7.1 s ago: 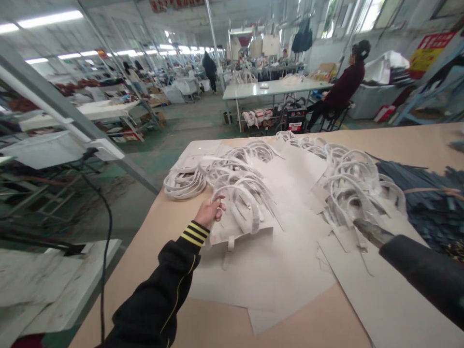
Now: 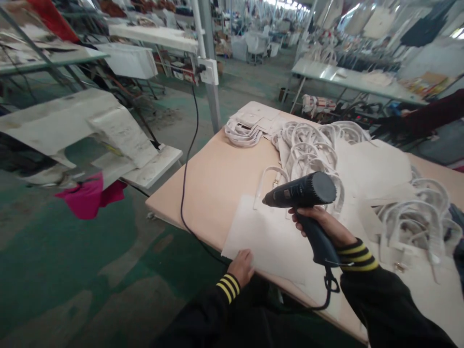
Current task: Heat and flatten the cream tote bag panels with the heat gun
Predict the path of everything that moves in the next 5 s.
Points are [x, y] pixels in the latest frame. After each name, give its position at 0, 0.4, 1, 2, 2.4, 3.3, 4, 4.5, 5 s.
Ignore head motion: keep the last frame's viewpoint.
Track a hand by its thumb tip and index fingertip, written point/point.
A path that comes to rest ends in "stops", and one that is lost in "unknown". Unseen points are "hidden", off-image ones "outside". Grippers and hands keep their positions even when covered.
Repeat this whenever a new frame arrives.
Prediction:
black heat gun: [306, 198] [266, 181] [259, 179] [354, 210] [341, 212] [253, 288] outside [374, 311] [353, 250]
cream tote bag panel: [250, 232] [250, 232] [250, 232] [250, 232] [250, 232] [250, 232] [254, 228] [248, 207] [222, 189]
left hand: [253, 266]/[255, 256] [240, 271]/[243, 260] [240, 270]/[244, 262] [223, 277]/[224, 270] [219, 301]/[220, 296] [195, 259]/[198, 257] [240, 221]/[234, 212] [227, 183]/[225, 181] [227, 181]/[228, 180]
right hand: [298, 211]/[292, 212] [259, 193]/[256, 196] [254, 188]/[252, 193] [342, 221]/[340, 225] [334, 222]/[331, 227] [241, 322]/[240, 311] outside unknown

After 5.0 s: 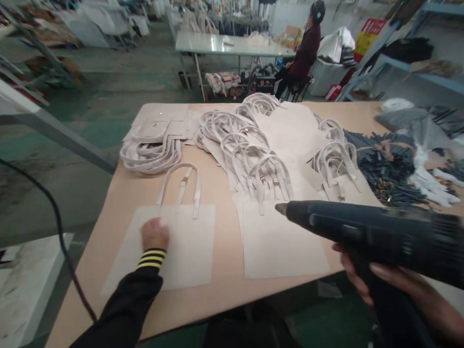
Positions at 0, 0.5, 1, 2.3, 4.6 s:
black heat gun: [327, 240] [297, 204] [278, 195] [365, 214] [396, 251]
cream tote bag panel: [281, 242] [281, 242] [281, 242] [284, 242] [174, 251]
left hand: [170, 229]/[172, 226] [250, 237]/[246, 231] [247, 233]/[244, 231] [243, 250]/[241, 248] [128, 251]/[127, 249]

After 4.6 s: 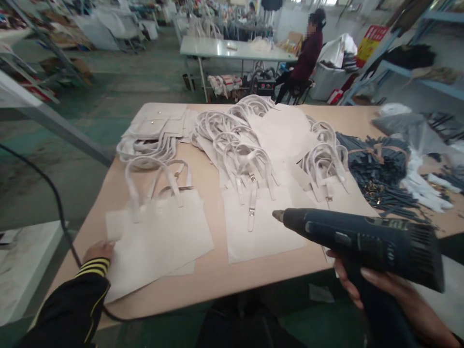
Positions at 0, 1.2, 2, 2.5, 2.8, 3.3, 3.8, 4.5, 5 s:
black heat gun: [359, 244] [292, 188] [321, 180] [304, 262] [299, 276] [305, 294] [375, 283] [391, 280] [290, 214]
cream tote bag panel: [261, 224] [261, 224] [271, 230] [276, 231] [276, 231] [268, 229] [240, 231] [201, 233] [149, 251]
left hand: [116, 239]/[116, 238] [237, 234]/[229, 229] [235, 236]/[231, 235] unknown
right hand: [355, 266]/[333, 252] [284, 202]/[281, 203] [315, 191]/[312, 196] [312, 292]/[304, 289] [303, 308]/[296, 308] [314, 335]/[295, 319] [361, 304]/[347, 292] [378, 299]/[355, 281] [286, 232]/[277, 227]

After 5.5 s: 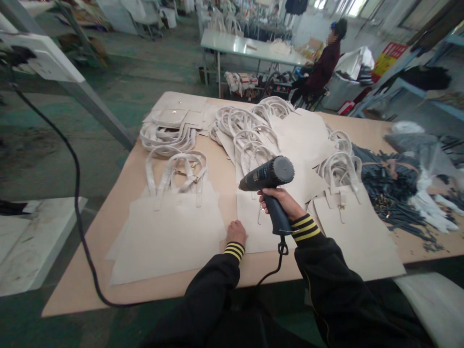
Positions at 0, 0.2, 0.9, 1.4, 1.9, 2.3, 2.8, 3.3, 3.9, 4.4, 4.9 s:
black heat gun: [270, 180] [269, 181] [339, 189] [318, 194] [365, 223] [322, 278] [314, 289] [396, 294] [389, 265] [363, 197] [333, 169]
cream tote bag panel: [261, 224] [261, 224] [281, 228] [281, 228] [281, 228] [281, 228] [281, 228] [281, 227] [183, 238] stops
left hand: [246, 231]/[240, 225] [245, 230]/[240, 224] [238, 234]/[235, 236] [265, 223]/[261, 218] [256, 188]/[253, 187] [240, 220]/[236, 219] [246, 222]/[240, 217] [246, 207]/[242, 206] [141, 229]/[142, 222] [251, 228]/[243, 221] [250, 230]/[245, 227]
right hand: [263, 190]/[260, 194] [263, 191]/[261, 195] [329, 199]/[327, 203] [312, 205]/[307, 207] [353, 238]/[344, 236] [326, 307]/[310, 298] [317, 323]/[303, 315] [387, 311]/[370, 300] [382, 285]/[358, 271] [350, 206]/[340, 203] [324, 178]/[322, 181]

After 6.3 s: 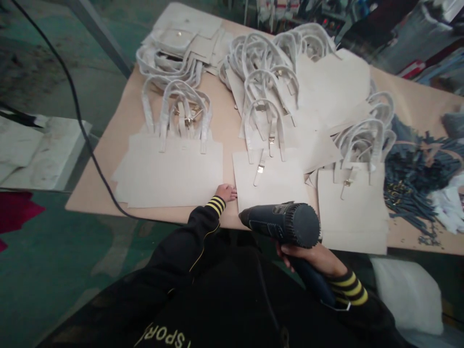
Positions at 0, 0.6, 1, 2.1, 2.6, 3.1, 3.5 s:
black heat gun: [284, 225] [353, 231] [372, 221] hidden hidden [417, 205] [359, 180]
cream tote bag panel: [270, 182] [267, 184] [253, 171] hidden [172, 173] stops
cream tote bag panel: [304, 143] [304, 143] [304, 143] [304, 143] [300, 144] [286, 179] [274, 190]
left hand: [236, 185]/[237, 187] [239, 182]/[238, 183] [222, 147]/[224, 146] unknown
right hand: [283, 250]/[285, 259] [337, 241]/[327, 236] [356, 228]/[342, 222] unknown

